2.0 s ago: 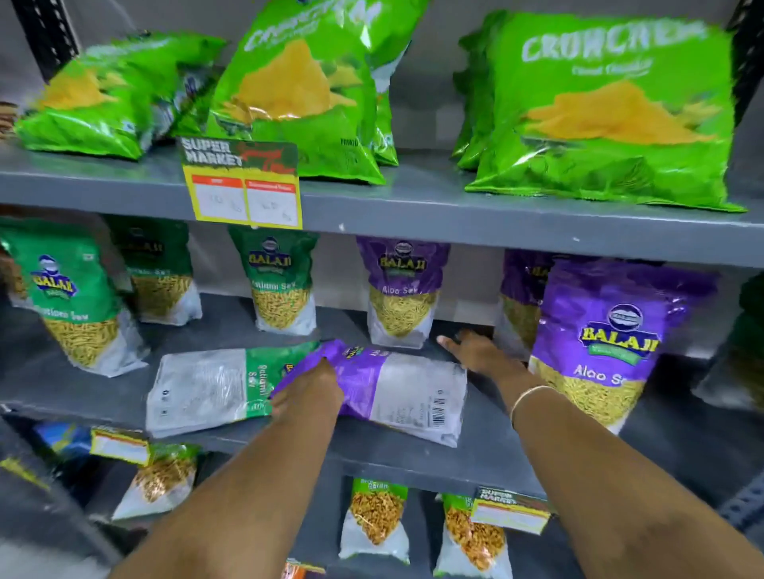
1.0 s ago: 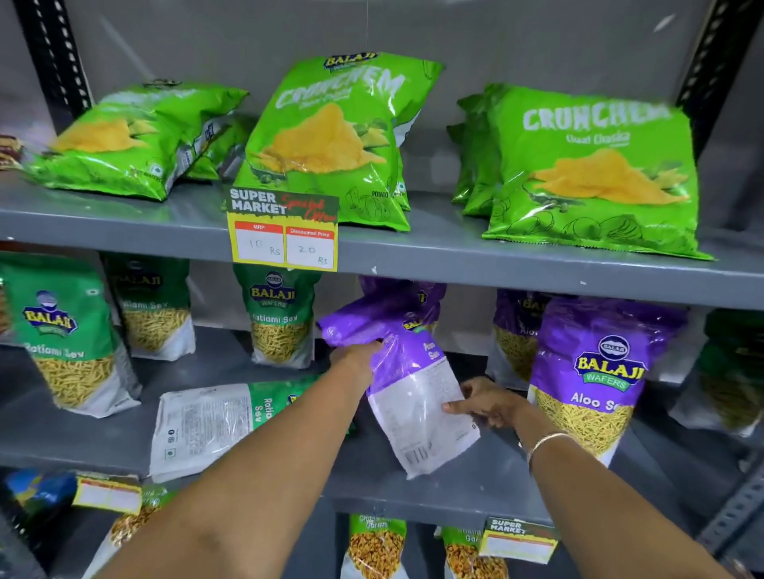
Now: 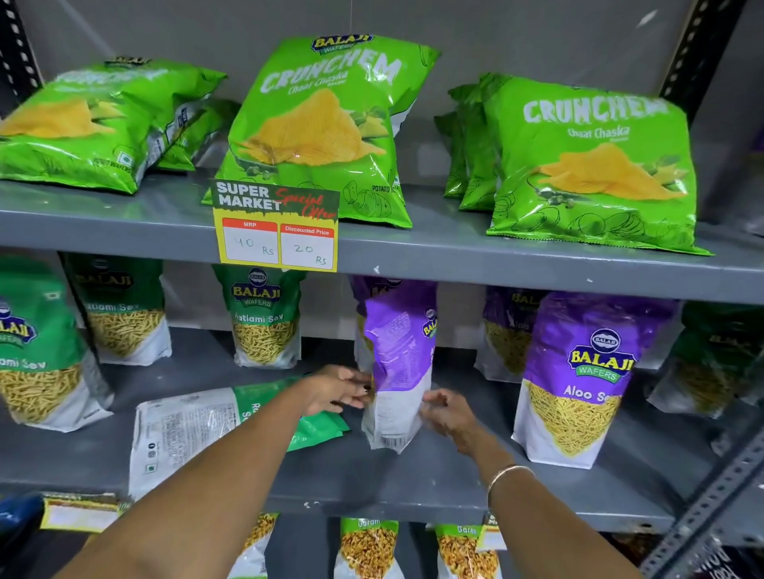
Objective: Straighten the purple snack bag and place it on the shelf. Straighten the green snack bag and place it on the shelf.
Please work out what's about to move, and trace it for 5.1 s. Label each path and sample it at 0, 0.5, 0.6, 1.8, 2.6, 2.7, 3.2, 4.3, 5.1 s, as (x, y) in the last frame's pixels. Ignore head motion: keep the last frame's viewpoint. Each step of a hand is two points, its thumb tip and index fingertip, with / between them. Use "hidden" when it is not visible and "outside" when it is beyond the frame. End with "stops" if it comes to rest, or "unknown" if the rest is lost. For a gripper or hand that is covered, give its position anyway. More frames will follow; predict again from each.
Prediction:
green Ratlami Sev snack bag: (224, 430) (224, 430) (224, 430) (224, 430) (197, 439) (210, 418) (221, 350) (216, 355) (225, 352)
left hand: (363, 397)/(371, 381) (412, 407)/(378, 359) (408, 407)/(378, 359) (324, 396)/(302, 370) (184, 435)/(177, 433) (187, 428)/(187, 419) (204, 399)/(200, 370) (206, 413)/(218, 349) (205, 401)/(198, 379)
right hand: (426, 419)/(428, 403) (401, 425)/(417, 401) (414, 423)/(421, 399) (425, 432)/(433, 437) (234, 423)/(241, 414) (237, 413)/(245, 404) (237, 369)/(264, 346) (205, 432)/(245, 385) (237, 417)/(250, 389)

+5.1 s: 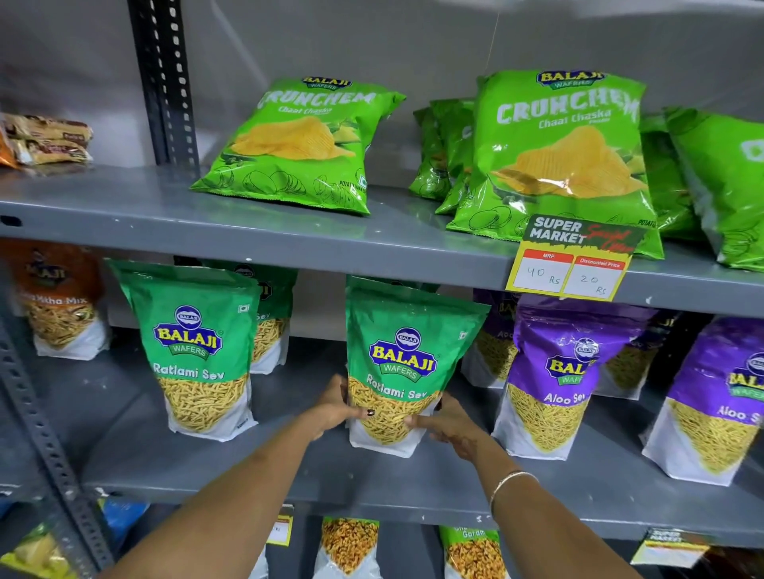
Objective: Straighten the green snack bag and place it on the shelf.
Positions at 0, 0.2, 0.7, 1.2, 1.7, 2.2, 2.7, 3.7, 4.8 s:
green Ratlami Sev snack bag: (401, 367) (401, 366) (400, 364) (400, 364) (400, 364) (400, 364) (400, 366) (398, 394) (384, 406)
green Ratlami Sev snack bag: (195, 347) (195, 347) (195, 347) (200, 357) (186, 384) stops
left hand: (365, 414)/(351, 391) (366, 415)/(351, 392) (229, 421)/(209, 418) (171, 422)/(167, 405) (152, 456)/(150, 430) (144, 494)/(106, 514) (362, 435)/(339, 395) (361, 476)/(343, 452) (525, 446)/(494, 401)
right hand: (406, 430)/(411, 403) (401, 424)/(407, 398) (333, 442)/(347, 449) (203, 425)/(227, 390) (176, 457)/(212, 414) (219, 466)/(263, 451) (408, 439)/(442, 408) (397, 479)/(419, 428) (568, 444)/(590, 420)

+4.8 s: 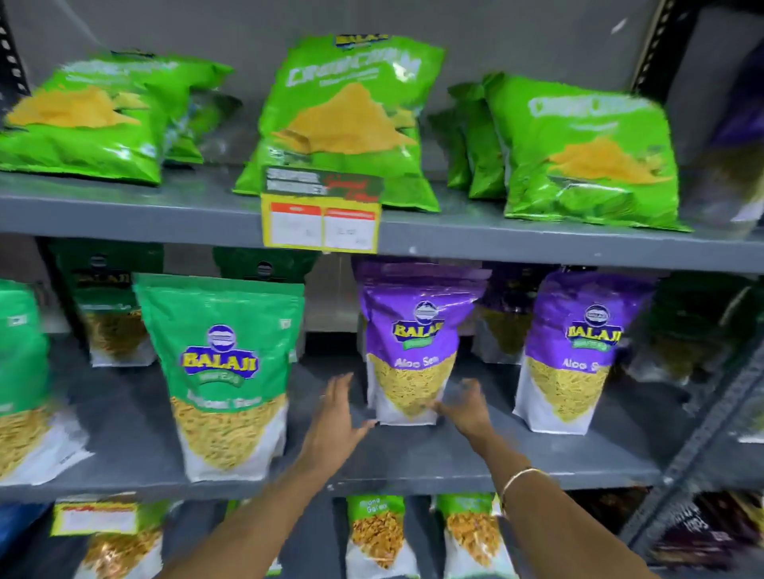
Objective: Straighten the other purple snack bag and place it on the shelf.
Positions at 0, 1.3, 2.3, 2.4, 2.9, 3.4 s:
purple Aloo Sev snack bag: (415, 344) (422, 378) stops
purple Aloo Sev snack bag: (579, 352) (579, 352) (572, 351) (573, 359) (604, 379) (601, 377)
left hand: (373, 413)/(350, 372) (402, 464)/(380, 446) (568, 420)/(527, 404) (560, 427)/(524, 415) (579, 451)/(561, 432) (569, 447)/(547, 428)
right hand: (429, 409)/(457, 385) (434, 458)/(441, 424) (579, 423)/(573, 396) (586, 430)/(579, 401) (612, 454)/(601, 419) (613, 453)/(604, 417)

